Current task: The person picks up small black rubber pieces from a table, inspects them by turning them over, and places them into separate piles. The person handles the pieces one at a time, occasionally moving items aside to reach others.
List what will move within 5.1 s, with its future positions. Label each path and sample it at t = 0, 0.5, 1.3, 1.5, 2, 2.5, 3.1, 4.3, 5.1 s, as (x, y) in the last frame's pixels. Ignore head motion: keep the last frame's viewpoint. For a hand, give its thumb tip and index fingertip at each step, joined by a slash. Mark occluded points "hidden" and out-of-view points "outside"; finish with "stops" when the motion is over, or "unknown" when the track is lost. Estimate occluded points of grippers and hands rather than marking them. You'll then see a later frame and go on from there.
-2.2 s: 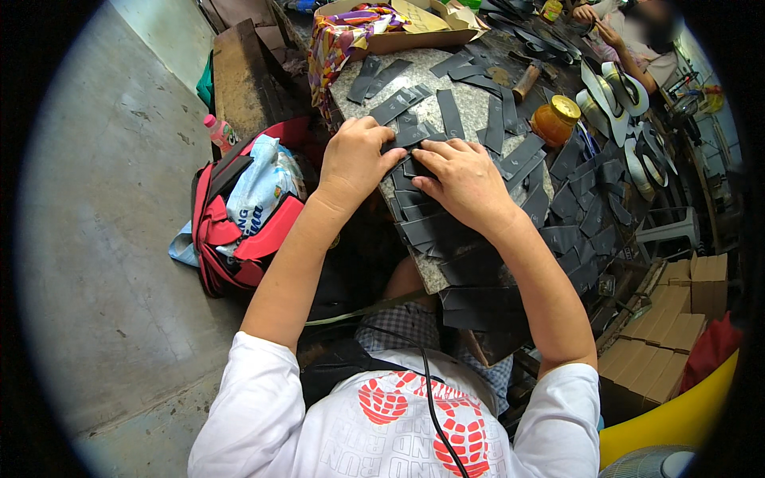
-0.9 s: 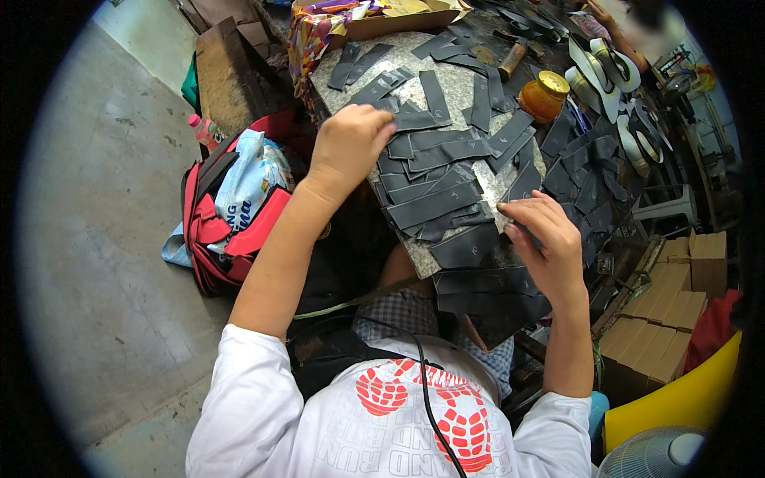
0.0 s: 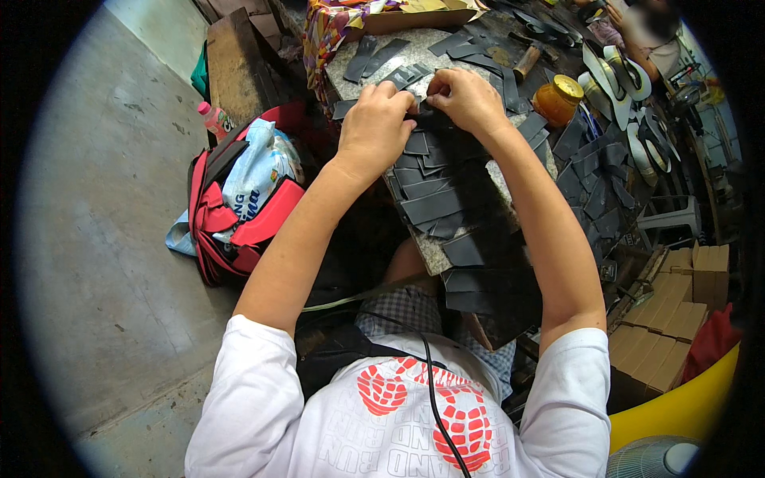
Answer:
black rectangular rubber strip: (400, 114) (398, 112) (371, 166) (385, 192) (443, 260) (430, 279) (434, 303) (457, 314) (456, 293)
left hand: (411, 121)/(407, 110) (385, 122)/(382, 109) (372, 173)/(362, 157) (370, 200)/(368, 189) (377, 247)/(364, 215) (425, 280)/(429, 273) (439, 301)/(448, 287) (454, 323)/(458, 310) (465, 296)/(467, 290)
right hand: (430, 101)/(431, 93) (454, 93)/(446, 77) (407, 179)/(411, 170) (432, 201)/(435, 191) (465, 263)/(462, 249) (461, 263)/(463, 228) (473, 294)/(480, 255) (592, 284)/(595, 276) (591, 227)/(590, 212)

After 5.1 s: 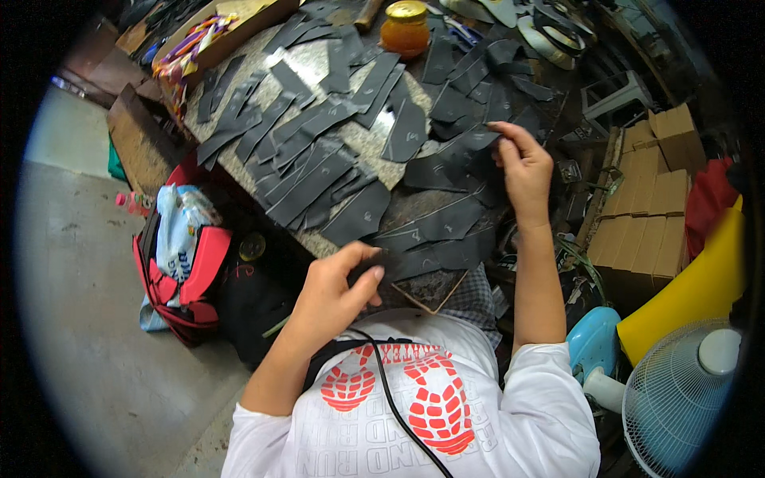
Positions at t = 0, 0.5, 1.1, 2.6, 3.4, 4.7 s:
black rectangular rubber strip: (368, 270) (368, 249) (385, 271) (357, 271) (369, 261) (416, 309)
black tapered rubber piece: (466, 152) (422, 184) (432, 233) (408, 223) (421, 223) (470, 263)
left hand: (377, 270)/(380, 262) (384, 242)/(384, 221) (402, 267)/(394, 245) (375, 260)/(381, 249) (385, 257)/(390, 256) (341, 193)/(338, 150)
right hand: (500, 138)/(491, 123) (448, 198)/(448, 175) (434, 252)/(413, 224) (391, 242)/(398, 217) (395, 254)/(411, 206) (449, 304)/(452, 259)

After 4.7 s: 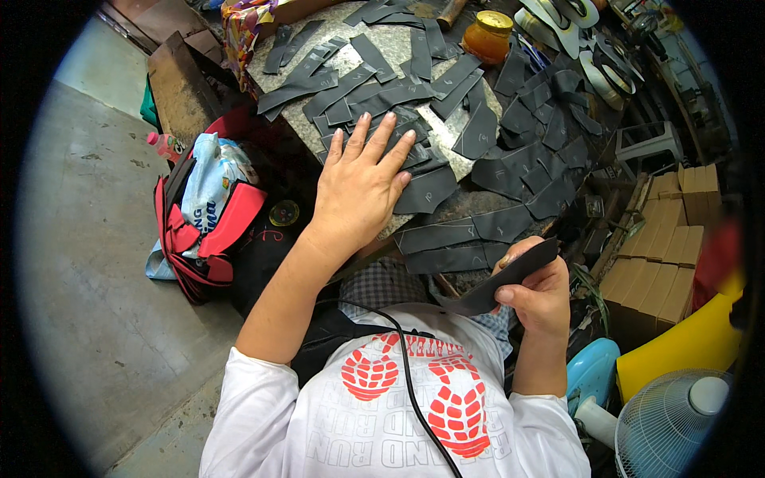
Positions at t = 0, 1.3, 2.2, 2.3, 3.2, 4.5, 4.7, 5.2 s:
black rectangular rubber strip: (469, 299) (581, 277) (416, 268) (369, 262) (376, 201) stops
black tapered rubber piece: (526, 263) (637, 295) (514, 243) (482, 230) (441, 183) stops
black tapered rubber piece: (427, 190) (428, 183) (348, 170) (340, 170) (425, 204) hidden hidden (424, 231)
left hand: (404, 174)/(411, 133) (414, 205)/(413, 187) (318, 181)/(317, 174) (312, 182)/(310, 174) (406, 235)/(409, 218) (433, 249)/(424, 214) (430, 256)/(423, 221) (397, 195)/(411, 176)
right hand: (496, 300)/(506, 258) (636, 305)/(638, 274) (501, 257)/(506, 219) (486, 239)/(490, 206) (460, 230)/(458, 240) (455, 160)/(459, 150) (454, 131)/(456, 119) (512, 191)/(513, 172)

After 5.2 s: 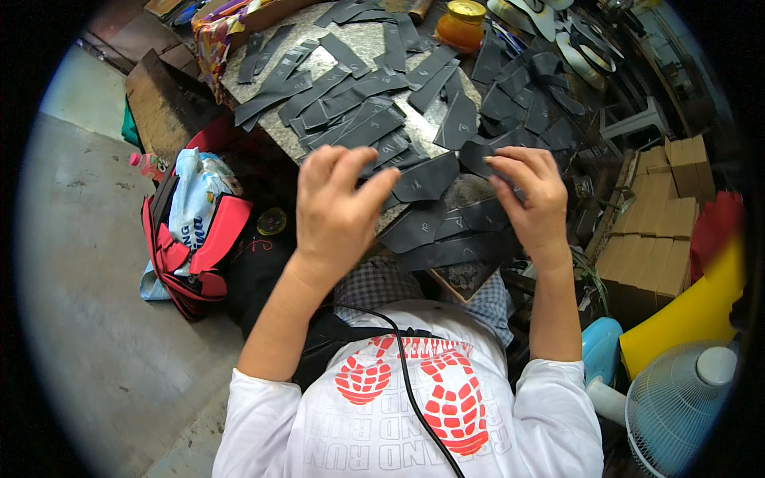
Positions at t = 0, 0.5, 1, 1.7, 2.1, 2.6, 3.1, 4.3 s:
black tapered rubber piece: (457, 122) (457, 122) (457, 122) (460, 122) (470, 93) (509, 111) (491, 145) (443, 214)
black rectangular rubber strip: (380, 84) (380, 84) (380, 84) (380, 84) (382, 83) (397, 62) (385, 123) (384, 151)
black rectangular rubber strip: hidden hidden hidden hidden hidden (396, 75) (405, 120) (402, 149)
left hand: (380, 194)/(393, 173) (389, 170)/(385, 168) (389, 167)/(388, 165) (399, 167)/(393, 161) (369, 99)/(363, 90) (387, 59)/(382, 55) (377, 104)/(382, 105) (382, 156)/(395, 136)
right hand: (497, 179)/(497, 160) (577, 202)/(578, 194) (542, 218)/(544, 209) (471, 120)/(483, 100) (482, 93)/(493, 87) (513, 103)/(511, 92) (504, 123)/(495, 112) (446, 181)/(448, 162)

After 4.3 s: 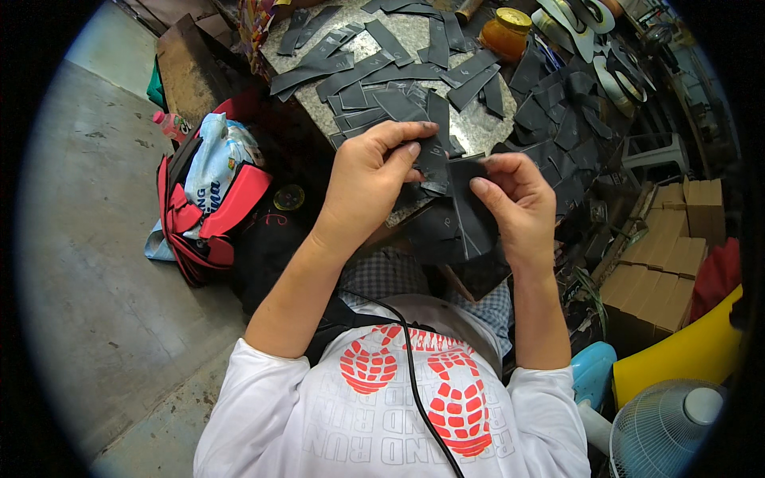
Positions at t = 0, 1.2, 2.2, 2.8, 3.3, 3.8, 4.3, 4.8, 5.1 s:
black tapered rubber piece: (472, 209) (456, 238) (495, 278) (536, 236) (536, 226) (547, 207) (538, 184) (534, 197) (533, 201)
black rectangular rubber strip: (418, 141) (426, 135) (493, 205) (593, 197) (582, 184) (586, 171) (567, 139) (563, 141) (557, 154)
black rectangular rubber strip: (406, 73) (406, 73) (406, 73) (406, 73) (406, 73) (434, 63) (415, 112) (407, 143) (406, 179)
left hand: (417, 145)/(432, 128) (426, 165)/(449, 150) (489, 257)/(520, 206) (406, 159)/(416, 147) (400, 64)/(402, 54) (421, 63)/(421, 54) (404, 112)/(411, 102) (394, 147)/(406, 129) (384, 192)/(410, 174)
right hand: (476, 180)/(480, 162) (462, 201)/(474, 194) (497, 258)/(497, 258) (565, 229)/(575, 196) (546, 225)/(560, 187) (555, 211)/(568, 179) (556, 172)/(549, 146) (550, 180)/(546, 154) (544, 193)/(542, 168)

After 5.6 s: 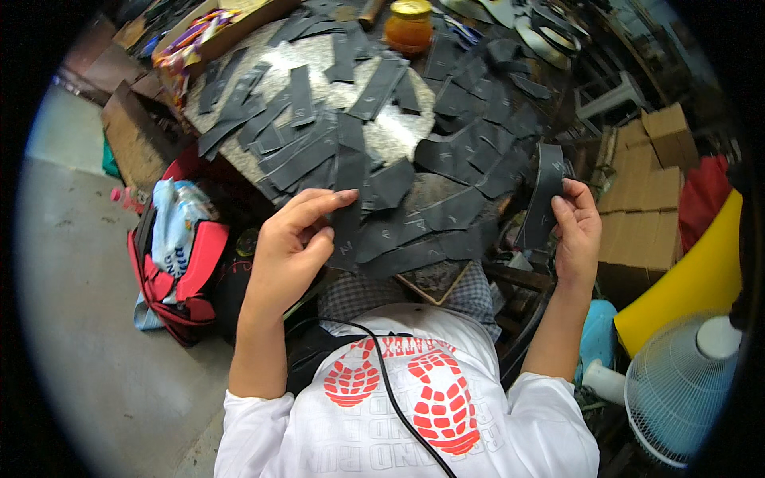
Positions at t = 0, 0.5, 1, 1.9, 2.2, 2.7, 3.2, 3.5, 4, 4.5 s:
black tapered rubber piece: (538, 221) (563, 239) (549, 175) (532, 101) (534, 119) stops
black rectangular rubber strip: (550, 167) (582, 181) (569, 135) (548, 81) (553, 94) stops
black rectangular rubber strip: (347, 209) (361, 205) (378, 191) (383, 192) (377, 189) (370, 183) (371, 188) (370, 188) (368, 176) (372, 181)
black tapered rubber piece: (531, 86) (531, 86) (531, 86) (531, 86) (531, 86) (531, 86) (531, 86) (526, 75) (572, 84) (412, 268)
left hand: (326, 233)/(350, 195) (336, 228)/(358, 199) (360, 208)/(376, 173) (360, 218)/(377, 184) (361, 211)/(373, 174) (366, 206)/(372, 164) (360, 221)/(368, 176) (357, 222)/(363, 180) (364, 210)/(367, 171) (370, 204)/(381, 171)
right hand: (554, 198)/(556, 178) (575, 207)/(580, 188) (561, 153)/(563, 143) (546, 91)/(544, 87) (541, 110)/(549, 108) (537, 140)/(541, 135) (530, 83)/(539, 76) (534, 80)/(542, 76) (557, 96)/(555, 75) (421, 236)/(434, 210)

